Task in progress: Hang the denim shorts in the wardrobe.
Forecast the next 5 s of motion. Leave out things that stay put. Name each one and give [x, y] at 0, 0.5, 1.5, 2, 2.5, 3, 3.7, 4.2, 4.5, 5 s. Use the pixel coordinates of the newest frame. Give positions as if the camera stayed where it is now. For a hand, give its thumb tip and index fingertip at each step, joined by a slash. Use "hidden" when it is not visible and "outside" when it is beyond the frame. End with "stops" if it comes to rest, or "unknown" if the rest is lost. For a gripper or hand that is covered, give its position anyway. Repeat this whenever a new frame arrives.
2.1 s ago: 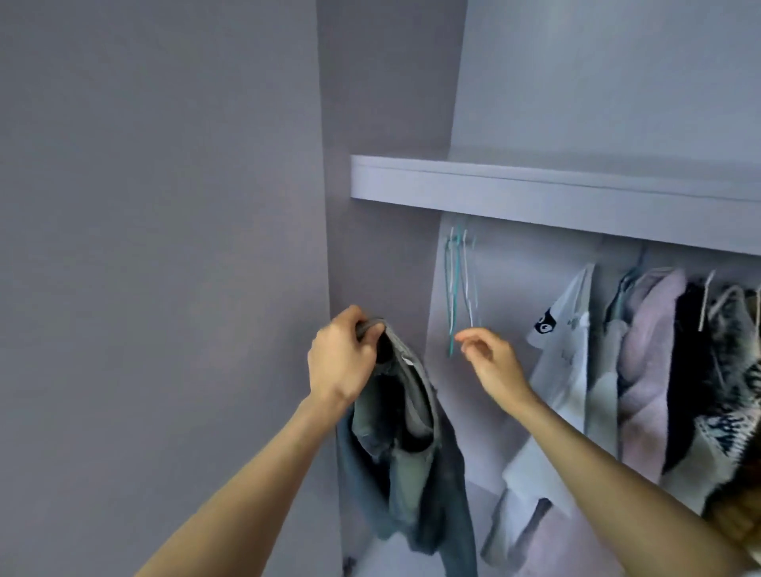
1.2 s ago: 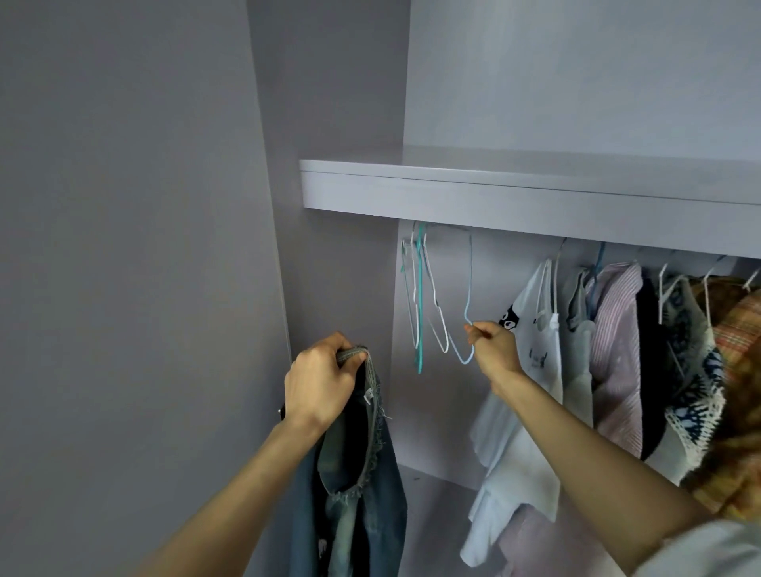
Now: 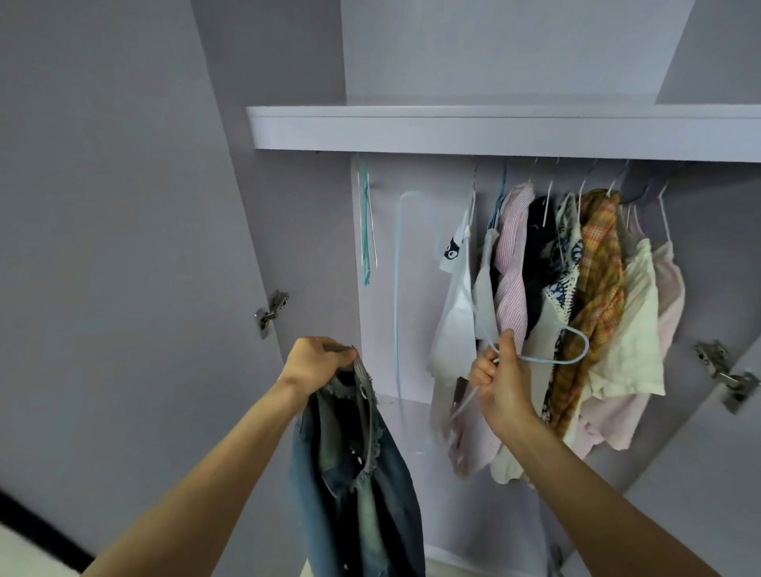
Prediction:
frayed denim jacket: [354, 470] [318, 459] [320, 444] [359, 435] [376, 442] [322, 436] [341, 411] [385, 411] [385, 401] [353, 372]
light blue wire hanger: [458, 333] [403, 303] [376, 405] [450, 368] [457, 357] [375, 357] [360, 359] [375, 321] [377, 323] [371, 302]
left hand: [353, 353]/[352, 357] [351, 354]/[351, 357] [277, 329]/[282, 314] [304, 352]/[302, 355] [354, 411]/[358, 406] [344, 315]/[337, 311] [330, 315]/[329, 308] [341, 299]/[341, 295] [343, 299]/[347, 292] [339, 285]/[332, 293]
right hand: [500, 332]/[494, 359] [452, 305]/[460, 318] [370, 314]/[383, 339] [440, 283]/[451, 284] [446, 279]/[454, 284] [383, 300]/[381, 315] [494, 321]/[486, 310] [522, 325]/[505, 321] [525, 289]/[512, 300] [460, 332]/[458, 303]

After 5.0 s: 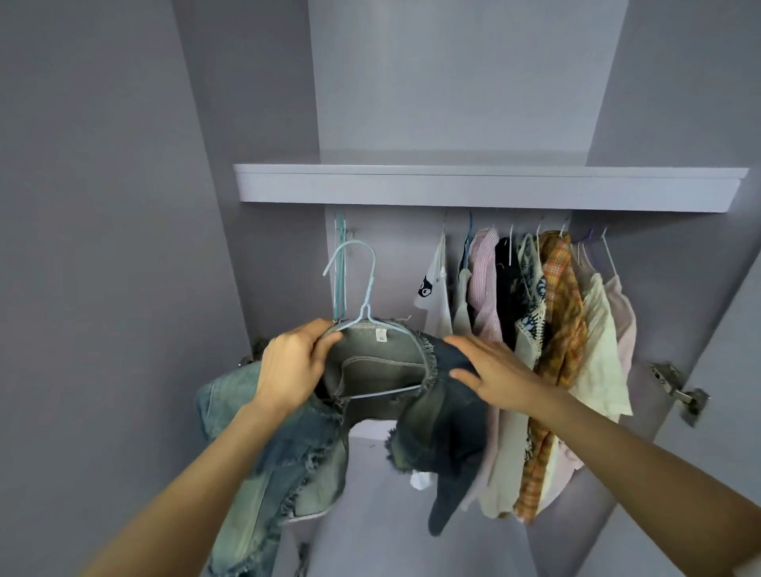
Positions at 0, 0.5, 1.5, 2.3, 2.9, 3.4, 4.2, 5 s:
frayed denim jacket: [351, 416] [400, 431] [410, 411] [407, 452] [446, 404] [403, 352] [421, 384] [406, 402]
light blue wire hanger: [366, 345] [367, 337] [383, 322] [385, 344] [409, 296] [416, 255] [410, 250] hidden
left hand: [334, 330]/[327, 339] [341, 324]/[338, 308] [329, 334]/[316, 316] [352, 332]/[357, 321] [332, 295]/[329, 266] [350, 233]/[348, 182] [337, 273]/[332, 229] outside
right hand: [449, 369]/[444, 340] [469, 337]/[469, 333] [481, 325]/[480, 331] [469, 374]/[484, 383] [440, 324]/[443, 330] [421, 290]/[430, 283] [402, 322]/[400, 291] outside

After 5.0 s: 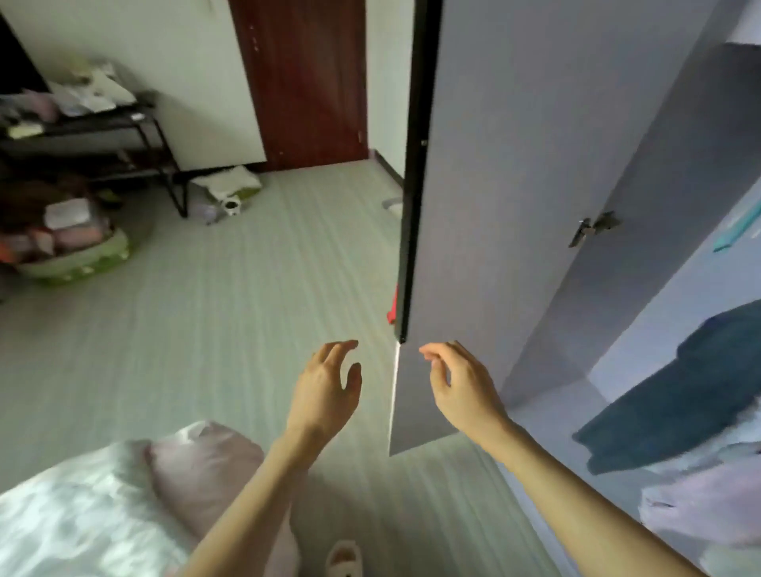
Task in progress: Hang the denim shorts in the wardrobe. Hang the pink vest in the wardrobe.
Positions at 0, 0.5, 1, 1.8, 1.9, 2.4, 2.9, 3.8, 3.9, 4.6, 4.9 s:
pink vest: hidden outside outside outside outside [41, 466] [451, 383] [661, 293] [661, 292] [598, 270] [599, 240]
left hand: [354, 365]/[353, 341] outside outside outside outside outside [417, 280]/[409, 305] [683, 290]/[656, 250] [708, 289]/[680, 239] [642, 182]/[626, 201] [631, 178]/[617, 188]
right hand: [437, 361]/[424, 353] outside outside outside outside [49, 377]/[54, 383] [530, 302]/[514, 299] [727, 208]/[723, 199] [728, 205]/[723, 195] [743, 226]/[728, 216] [730, 225]/[723, 220]

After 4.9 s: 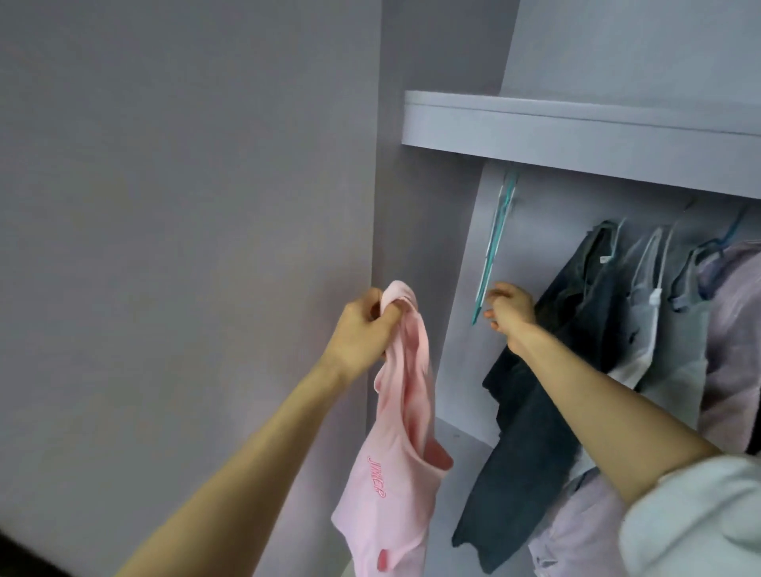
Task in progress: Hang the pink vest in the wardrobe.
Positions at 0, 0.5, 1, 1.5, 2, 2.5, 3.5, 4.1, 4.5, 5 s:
pink vest: [392, 452] [383, 407] [382, 491] outside outside outside outside outside outside outside
white wire hanger: [497, 250] [499, 242] [544, 257] [584, 392] [625, 496] [569, 536] [567, 380] [478, 402] [547, 434] [556, 425]
left hand: [398, 300]/[389, 317] [384, 305]/[373, 321] [403, 330]/[380, 349] [428, 387]/[407, 414] [433, 391]/[409, 413] [423, 386]/[400, 409] [415, 421]/[401, 426] [414, 387]/[411, 387] [344, 374]/[343, 382] [299, 373]/[306, 367]
right hand: [495, 300]/[487, 293] [487, 286]/[477, 290] [516, 313]/[509, 312] [551, 455]/[550, 427] [571, 457]/[552, 453] [547, 479]/[523, 462] [585, 395]/[597, 435] [535, 407]/[549, 444] [589, 375]/[602, 423] [600, 371]/[618, 420]

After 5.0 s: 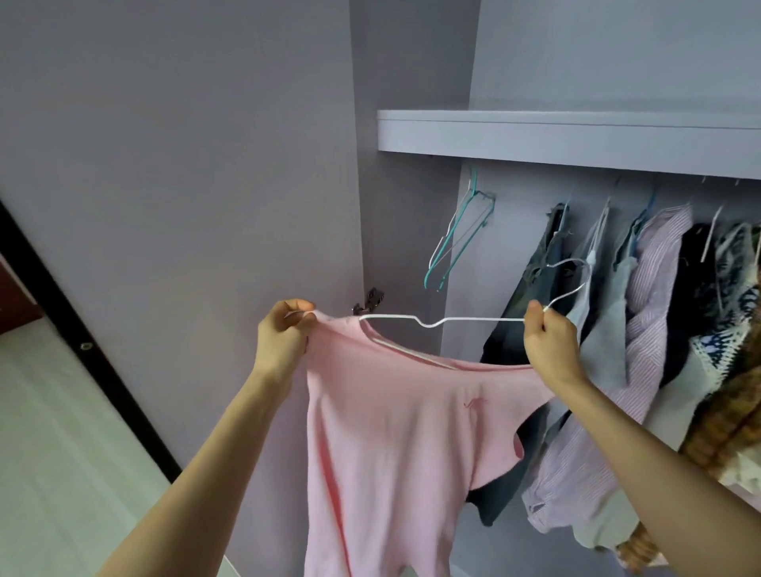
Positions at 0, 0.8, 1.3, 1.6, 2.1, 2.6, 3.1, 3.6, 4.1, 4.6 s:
pink vest: [404, 440] [425, 447] [453, 463] [462, 464] [424, 440] [495, 444] [485, 373] [473, 309] [458, 326] [467, 335]
white wire hanger: [499, 345] [486, 358] [487, 362] [467, 356] [454, 336] [494, 330] [505, 266] [520, 219] [507, 221] [499, 224]
left hand: [308, 317]/[313, 309] [345, 334]/[356, 322] [355, 339]/[364, 326] [409, 336]/[414, 330] [387, 314]/[398, 322] [430, 317]/[436, 314] [437, 255]/[441, 234] [484, 195]/[500, 133] [472, 202]/[492, 140] [450, 233]/[461, 183]
right hand: [534, 306]/[542, 336] [503, 309]/[506, 336] [498, 316]/[504, 341] [470, 302]/[490, 328] [550, 359]/[551, 362] [599, 365]/[605, 391] [544, 313]/[534, 323] [522, 246]/[520, 249] [490, 249]/[489, 241] [488, 262]/[501, 253]

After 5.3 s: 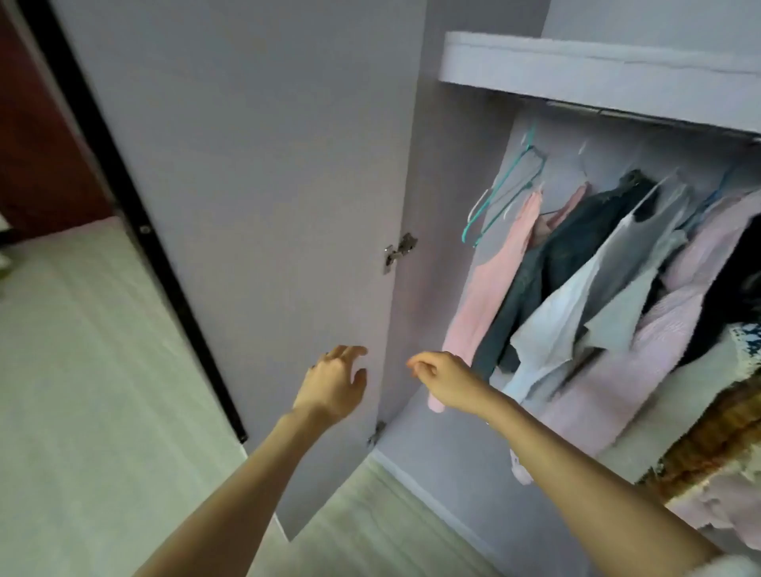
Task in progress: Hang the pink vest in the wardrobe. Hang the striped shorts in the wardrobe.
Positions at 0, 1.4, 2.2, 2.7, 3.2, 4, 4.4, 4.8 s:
blue striped shorts: hidden hidden hidden hidden hidden hidden outside [430, 453]

